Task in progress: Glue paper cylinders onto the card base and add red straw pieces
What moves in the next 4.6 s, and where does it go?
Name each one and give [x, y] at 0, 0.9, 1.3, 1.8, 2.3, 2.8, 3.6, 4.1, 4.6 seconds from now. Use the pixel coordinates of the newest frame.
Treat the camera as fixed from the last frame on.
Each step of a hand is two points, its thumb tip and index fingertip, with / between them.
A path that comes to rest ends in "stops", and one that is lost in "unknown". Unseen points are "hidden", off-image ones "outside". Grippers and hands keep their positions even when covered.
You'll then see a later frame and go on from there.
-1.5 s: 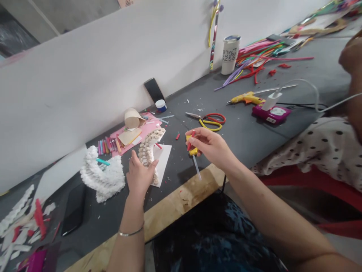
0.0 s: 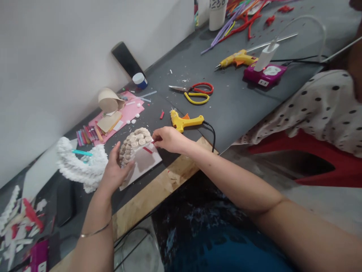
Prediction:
card base with beige paper-cylinder arch: [136, 153] [143, 153] [144, 150] [139, 149] [137, 157] stops
red straw piece: [154, 141] [159, 143] [156, 142] [150, 139] [151, 140] [152, 145] [146, 171] [151, 181] [145, 186]
left hand: [133, 160]/[119, 142] [137, 162]/[119, 143] [147, 151]/[142, 130] [145, 146]/[143, 127] [139, 159]/[134, 156] [148, 152]/[147, 155] [146, 177]/[147, 176] [150, 188]/[153, 184] [144, 194]/[145, 190]
right hand: [157, 144]/[153, 145] [154, 148]/[154, 148] [154, 147]/[154, 147] [153, 144]/[151, 142] [153, 145]/[152, 144] [153, 146]/[153, 147] [162, 153]/[160, 151] [164, 166]/[159, 163] [163, 169]/[158, 163]

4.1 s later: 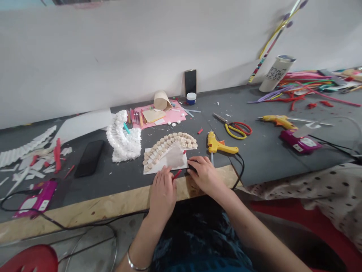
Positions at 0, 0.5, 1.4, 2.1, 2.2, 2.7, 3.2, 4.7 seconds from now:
red straw piece: [176, 175] [173, 175] [174, 167] [178, 161] [180, 163] [173, 164] [166, 165] [163, 136]
red straw piece: hidden hidden hidden hidden hidden [179, 165] [179, 166] [182, 157]
left hand: [173, 180]/[176, 178] [170, 181]/[171, 178] [171, 170]/[173, 169] [174, 166]/[177, 166] [174, 169]/[178, 168] [174, 170]/[179, 168] [174, 172]/[178, 167] [170, 147]/[162, 139]
right hand: [190, 169]/[186, 164] [188, 170]/[185, 163] [190, 157]/[189, 154] [191, 157]/[190, 152] [190, 158]/[188, 153] [188, 159]/[184, 155] [187, 157]/[182, 156] [190, 159]/[182, 157]

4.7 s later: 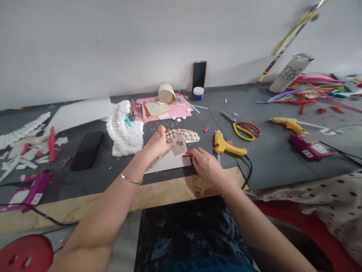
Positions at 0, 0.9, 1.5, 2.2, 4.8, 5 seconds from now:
red straw piece: [167, 131] [162, 136] [160, 132] [162, 130] [159, 130] [160, 131]
red straw piece: [187, 155] [184, 156] [190, 147] hidden [198, 144] [198, 144]
right hand: [195, 158]/[187, 155] [194, 161]/[182, 156] [195, 143]/[191, 143] [184, 138]/[182, 137] [181, 133]/[179, 133] [182, 135]/[179, 135]

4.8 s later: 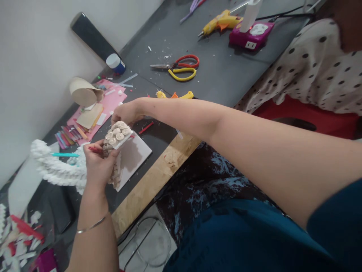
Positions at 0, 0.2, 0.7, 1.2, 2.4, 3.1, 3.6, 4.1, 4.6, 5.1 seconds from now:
card base with beige paper-cylinder arch: [125, 152] [126, 154] [125, 155] [125, 155] [124, 155] [118, 165] [118, 165] [122, 157] [125, 152] [124, 151]
red straw piece: [96, 150] [97, 150] [97, 151] [98, 150] [102, 154] [24, 215] [146, 218] [156, 181] [158, 170] [159, 168]
left hand: [120, 150]/[99, 149] [120, 151]/[99, 149] [120, 151]/[99, 149] [121, 152]/[101, 150] [112, 151]/[106, 155] [36, 199]/[30, 189] [148, 206]/[141, 186] [115, 178]/[90, 170] [119, 172]/[99, 164] [120, 172]/[98, 163]
right hand: [123, 132]/[120, 134] [127, 132]/[123, 135] [129, 136]/[122, 136] [130, 137]/[123, 137] [126, 127]/[118, 126] [128, 98]/[123, 101] [152, 210]/[142, 215] [156, 185]/[153, 185] [158, 174]/[156, 173] [158, 173]/[156, 172]

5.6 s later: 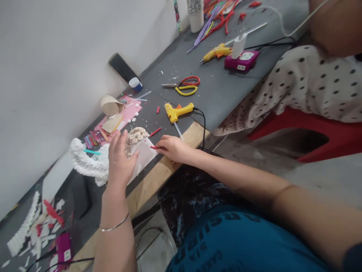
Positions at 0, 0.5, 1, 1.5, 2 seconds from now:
card base with beige paper-cylinder arch: [139, 149] [137, 151] [135, 154] [134, 155] [132, 158]
left hand: [138, 150]/[126, 131] [130, 159]/[106, 142] [115, 175]/[114, 171] [119, 178]/[116, 174] [130, 177]/[123, 172]

